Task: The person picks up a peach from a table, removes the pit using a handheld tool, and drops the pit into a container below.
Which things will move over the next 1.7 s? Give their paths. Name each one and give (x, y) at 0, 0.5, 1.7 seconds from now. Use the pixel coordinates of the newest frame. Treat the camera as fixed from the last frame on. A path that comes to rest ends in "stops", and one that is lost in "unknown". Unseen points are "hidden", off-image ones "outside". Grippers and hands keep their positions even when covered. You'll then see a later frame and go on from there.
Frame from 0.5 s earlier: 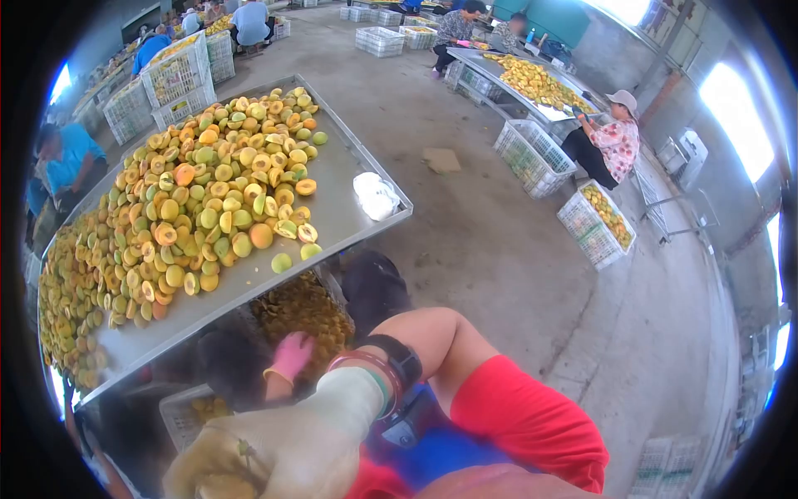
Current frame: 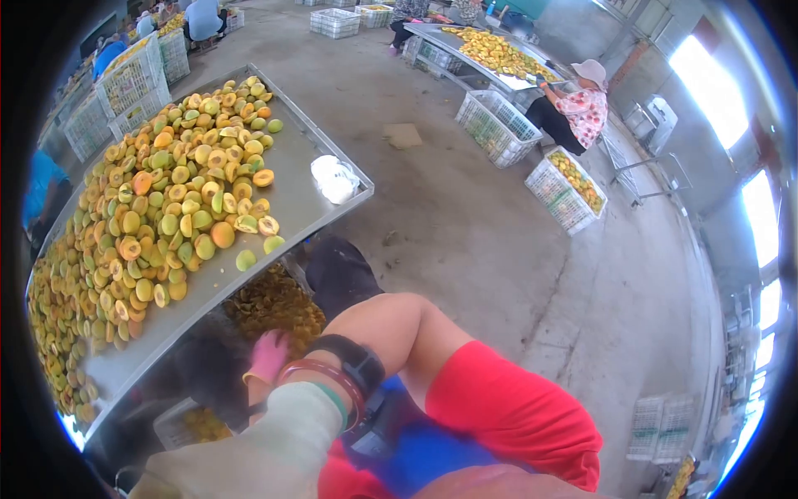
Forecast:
metal peach pitting tool: (126, 479) (141, 443) (134, 424)

